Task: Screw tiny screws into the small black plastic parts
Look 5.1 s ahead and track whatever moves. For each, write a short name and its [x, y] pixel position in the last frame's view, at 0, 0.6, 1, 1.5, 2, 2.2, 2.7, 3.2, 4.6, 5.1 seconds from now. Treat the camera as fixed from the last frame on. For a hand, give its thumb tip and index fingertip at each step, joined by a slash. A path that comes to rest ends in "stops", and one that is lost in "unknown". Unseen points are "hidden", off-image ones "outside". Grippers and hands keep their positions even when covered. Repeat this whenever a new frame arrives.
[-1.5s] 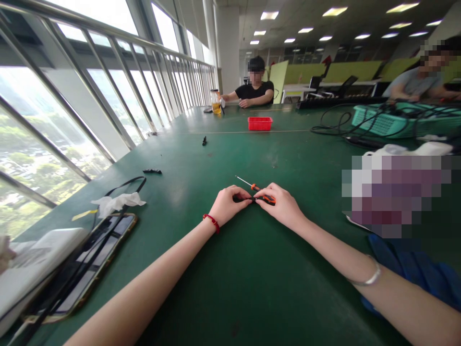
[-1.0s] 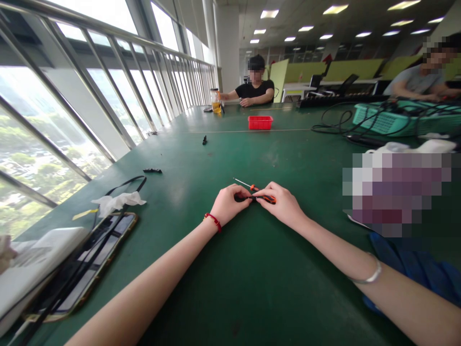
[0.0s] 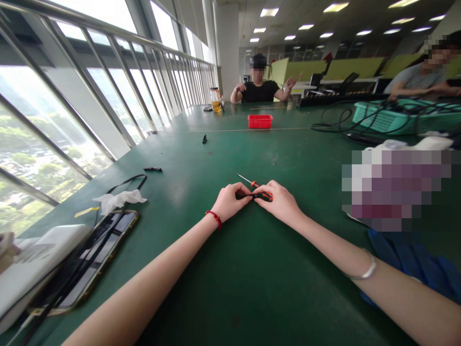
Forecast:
orange and black screwdriver: [254, 185] [258, 183] [256, 185] [254, 186] [254, 186] [254, 186] [254, 186] [255, 184] [256, 186] [264, 173]
small black plastic housing half: [252, 195] [237, 190] [163, 194] [160, 198] [160, 199] [160, 199] [159, 198] [194, 191] [254, 196] [254, 198]
left hand: [251, 198]/[251, 198] [234, 195]/[234, 193] [163, 198]/[160, 197] [158, 201]/[154, 201] [158, 202]/[153, 202] [157, 202]/[153, 202] [157, 199]/[153, 201] [193, 194]/[191, 193] [253, 197]/[252, 198] [252, 213]/[250, 212]
right hand: [258, 200]/[254, 195] [264, 198]/[255, 193] [263, 198]/[255, 195] [263, 198]/[255, 195] [263, 199]/[255, 196] [262, 199]/[255, 196] [262, 199]/[254, 197] [260, 198]/[254, 194] [260, 199]/[256, 197] [268, 194]/[261, 186]

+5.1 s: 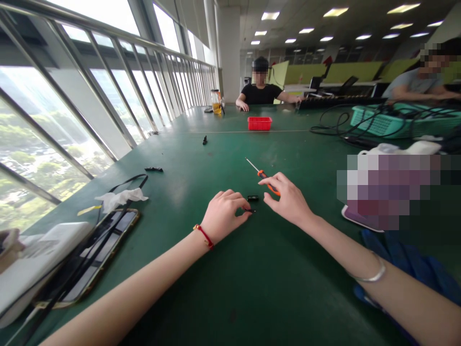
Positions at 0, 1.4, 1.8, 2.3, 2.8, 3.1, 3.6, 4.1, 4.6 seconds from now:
orange and black screwdriver: [261, 174] [273, 191] [293, 170] stops
left hand: [250, 212]/[248, 212] [251, 214]/[249, 215] [251, 216]/[252, 213] [252, 216]/[251, 215] [248, 217]/[249, 219] [250, 217]/[251, 219] [255, 220]/[254, 217] stops
right hand: [266, 195]/[259, 187] [267, 209]/[265, 211] [260, 215]/[261, 216] [261, 215]/[259, 214] [261, 215]/[257, 210] [258, 215]/[257, 215] [258, 212]/[260, 211] stops

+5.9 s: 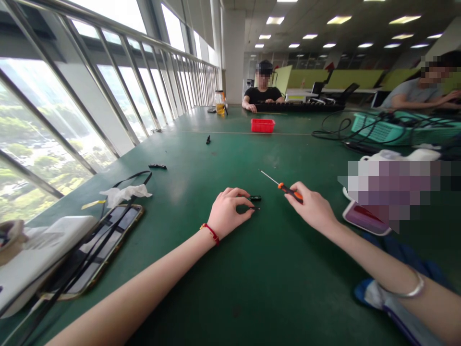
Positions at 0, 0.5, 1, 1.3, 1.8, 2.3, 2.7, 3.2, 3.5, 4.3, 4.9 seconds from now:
orange and black screwdriver: [282, 186] [279, 195] [278, 197] [278, 197] [278, 197] [278, 197] [278, 197] [278, 198] [279, 196] [281, 170] [275, 176]
small black plastic housing half: [255, 198] [228, 189] [181, 195] [181, 194] [180, 193] [180, 193] [181, 194] [182, 195] [189, 196] [260, 199] [259, 199]
small black plastic connector piece: [256, 209] [229, 194] [179, 189] [180, 191] [180, 191] [179, 191] [181, 192] [182, 194] [190, 195] [261, 198] [260, 198]
left hand: [253, 210]/[254, 210] [228, 197]/[228, 196] [179, 191]/[174, 192] [179, 193]/[174, 193] [179, 193]/[175, 193] [175, 194]/[173, 193] [181, 193]/[181, 191] [183, 195]/[181, 194] [193, 197]/[191, 196] [261, 202]/[261, 198] [260, 202]/[259, 201]
right hand: [287, 193]/[290, 192] [285, 202]/[288, 201] [284, 203]/[288, 203] [285, 204]/[288, 203] [285, 204]/[288, 204] [284, 204]/[288, 203] [285, 205]/[287, 203] [285, 205]/[287, 204] [288, 201]/[290, 199] [276, 150]/[287, 160] [269, 160]/[278, 168]

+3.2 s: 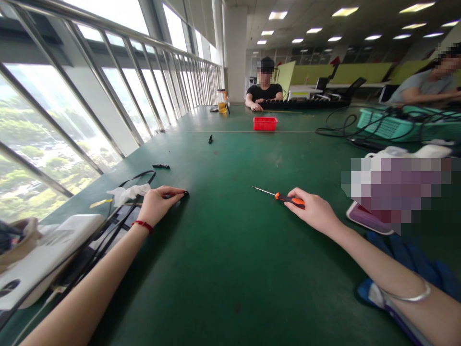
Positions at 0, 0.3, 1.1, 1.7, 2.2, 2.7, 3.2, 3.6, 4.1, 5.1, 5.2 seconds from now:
orange and black screwdriver: [279, 196] [280, 194] [279, 170] [272, 176] [272, 176] [270, 176] [270, 181] [270, 181] [265, 187] [294, 187] [291, 189]
small black plastic housing half: [184, 194] [192, 195] [261, 198] stops
small black plastic connector piece: [185, 193] [193, 194] [263, 197] stops
left hand: [185, 194]/[184, 193] [195, 196]/[194, 195] [263, 200]/[263, 197] [262, 200]/[261, 199] [263, 200]/[261, 199] [263, 199]/[263, 199] [260, 201]/[259, 199] stops
right hand: [287, 203]/[289, 202] [289, 199]/[292, 197] [277, 148]/[288, 159] [270, 158]/[279, 166] [270, 158]/[279, 166] [266, 158]/[274, 167] [262, 167]/[269, 174] [270, 190]/[267, 188] [266, 199]/[261, 198] [297, 173]/[305, 186] [295, 175]/[304, 189]

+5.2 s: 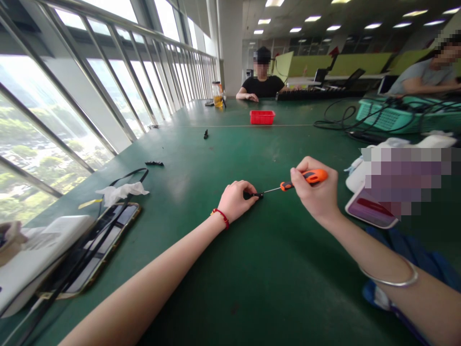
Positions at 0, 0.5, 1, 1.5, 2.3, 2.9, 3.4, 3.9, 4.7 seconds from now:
orange and black screwdriver: [288, 185] [285, 183] [275, 174] [279, 176] [276, 176] [276, 178] [276, 179] [275, 179] [292, 186]
right hand: [292, 170]/[302, 185] [283, 167]/[294, 177] [275, 155]/[286, 162] [280, 159]/[284, 157] [274, 163]/[282, 161] [274, 165]/[280, 159] [272, 163]/[281, 166] [275, 163]/[282, 170] [281, 163]/[282, 168]

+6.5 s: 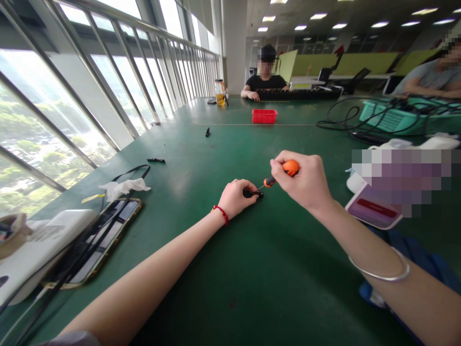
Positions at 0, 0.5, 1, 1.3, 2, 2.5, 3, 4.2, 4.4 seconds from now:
right hand: [274, 164]/[276, 176] [272, 164]/[277, 176] [265, 168]/[273, 166] [263, 174]/[272, 161] [265, 173]/[271, 156] [265, 172]/[273, 158] [263, 169]/[275, 166] [263, 172]/[274, 160] [266, 172]/[271, 161]

